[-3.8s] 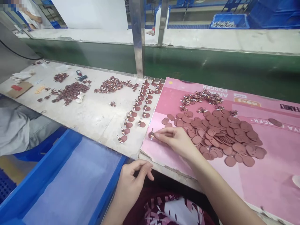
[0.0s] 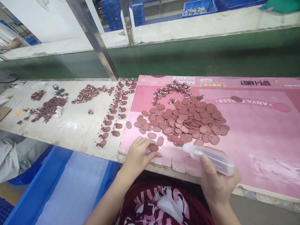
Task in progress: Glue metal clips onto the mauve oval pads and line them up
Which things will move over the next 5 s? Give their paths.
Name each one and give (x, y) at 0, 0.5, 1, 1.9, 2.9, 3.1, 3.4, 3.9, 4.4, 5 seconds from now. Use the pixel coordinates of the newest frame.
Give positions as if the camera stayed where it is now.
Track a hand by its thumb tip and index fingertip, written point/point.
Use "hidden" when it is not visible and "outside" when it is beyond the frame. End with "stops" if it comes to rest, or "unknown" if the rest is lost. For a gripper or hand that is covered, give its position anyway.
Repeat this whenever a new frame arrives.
clear glue bottle: (211, 159) (207, 154) (208, 153) (192, 157) (186, 155) stops
mauve oval pad: (153, 148) (149, 146) (150, 144) (159, 150) stops
left hand: (160, 154)/(156, 148) (145, 153)/(165, 148) (147, 145)/(154, 147) (163, 155)/(161, 151) stops
right hand: (198, 155)/(200, 151) (201, 151)/(195, 151) (203, 150)/(198, 151) (183, 153)/(184, 156) (178, 150)/(179, 155) (177, 150)/(179, 154) (178, 151)/(179, 154) (178, 151)/(178, 154) (179, 152)/(180, 156) (178, 153)/(180, 157)

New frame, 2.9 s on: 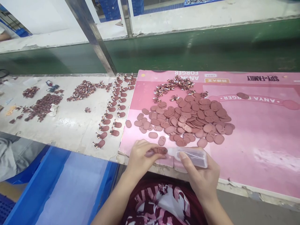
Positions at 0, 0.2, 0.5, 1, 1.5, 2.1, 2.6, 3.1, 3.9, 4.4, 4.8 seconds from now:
clear glue bottle: (189, 156) (190, 156) (190, 157) (189, 157) (193, 158) (190, 158) (288, 139) (264, 142) stops
small metal clip: hidden hidden hidden hidden hidden hidden hidden hidden (205, 92) (167, 148) (162, 148)
left hand: (163, 154)/(164, 150) (163, 154)/(163, 149) (163, 154)/(163, 149) (163, 155)/(163, 148) (163, 154)/(162, 149) (163, 154)/(162, 149) (164, 152)/(161, 148) (163, 151)/(161, 147) (156, 150)/(161, 146) stops
right hand: (181, 152)/(182, 157) (181, 152)/(182, 155) (182, 152)/(182, 155) (182, 152)/(181, 156) (183, 154)/(184, 158) (182, 155)/(183, 158) (257, 139)/(298, 136) (273, 148)/outside (201, 93)/(204, 89) (168, 149)/(168, 146) (160, 148)/(160, 147)

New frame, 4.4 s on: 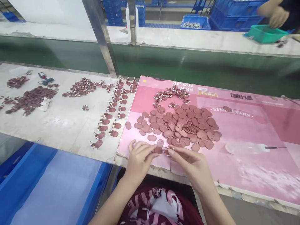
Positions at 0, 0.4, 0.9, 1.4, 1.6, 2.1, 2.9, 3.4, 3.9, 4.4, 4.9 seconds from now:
small metal clip: (166, 150) (162, 150) (159, 151) stops
right hand: (168, 151)/(167, 148) (160, 150)/(159, 150) (158, 150)/(157, 150) (157, 149)/(156, 150) (157, 149)/(156, 151) (155, 148)/(155, 152) (155, 148)/(154, 152) (154, 147)/(154, 151) (154, 147)/(154, 152) (154, 148)/(154, 152) (158, 146)/(157, 149)

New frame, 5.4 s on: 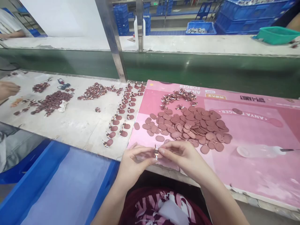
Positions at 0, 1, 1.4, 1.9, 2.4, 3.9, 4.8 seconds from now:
mauve oval pad: (154, 153) (150, 157) (175, 188) (175, 193) (174, 190) (140, 160) (121, 143)
small metal clip: (156, 153) (149, 151) (179, 181) (177, 182) (175, 178) (142, 158) (118, 143)
left hand: (157, 159)/(156, 150) (150, 160)/(148, 149) (177, 192)/(183, 180) (181, 191)/(184, 199) (177, 186)/(183, 189) (145, 165)/(139, 152) (103, 179)/(109, 174)
right hand: (158, 149)/(157, 155) (156, 156)/(158, 152) (184, 184)/(176, 178) (182, 180)/(173, 186) (180, 178)/(170, 182) (143, 163)/(146, 162) (123, 144)/(123, 144)

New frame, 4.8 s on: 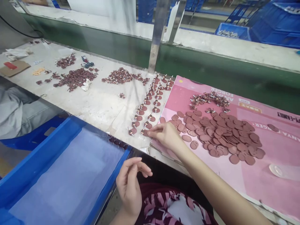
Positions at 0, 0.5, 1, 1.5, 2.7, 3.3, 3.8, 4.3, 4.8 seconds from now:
clear glue bottle: (284, 173) (284, 173) (284, 173) (281, 170) (273, 166) (289, 172) outside (299, 189) (275, 174)
mauve oval pad: (163, 120) (163, 120) hidden hidden hidden (194, 146) (190, 144) (189, 148) (194, 151)
left hand: (135, 164)/(141, 161) (152, 144)/(152, 143) (164, 120)/(166, 122) (168, 109)/(175, 110) (156, 114)/(155, 120) (189, 145)/(197, 144) (192, 148)/(194, 145) (190, 150)/(192, 149) (205, 154)/(209, 156)
right hand: (148, 134)/(148, 134) (167, 135)/(164, 137) (285, 168)/outside (275, 162)/(290, 172) (271, 161)/(282, 168) (294, 167)/outside outside outside/(295, 175) outside/(276, 166)

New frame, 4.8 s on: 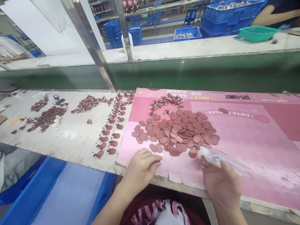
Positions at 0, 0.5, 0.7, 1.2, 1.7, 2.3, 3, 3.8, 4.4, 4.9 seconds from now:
clear glue bottle: (223, 161) (215, 162) (215, 161) (209, 162) (179, 158) (175, 158) (177, 159) (179, 160) (177, 161) (220, 151)
left hand: (159, 161)/(162, 162) (156, 161)/(159, 155) (158, 161)/(157, 155) stops
right hand: (221, 160)/(211, 156) (212, 161)/(205, 157) (211, 157)/(205, 151) (202, 160)/(199, 155) (172, 153)/(174, 160) (169, 154)/(171, 160) (170, 155)/(172, 161) (173, 155)/(175, 163) (171, 156)/(173, 162) (213, 152)/(227, 151)

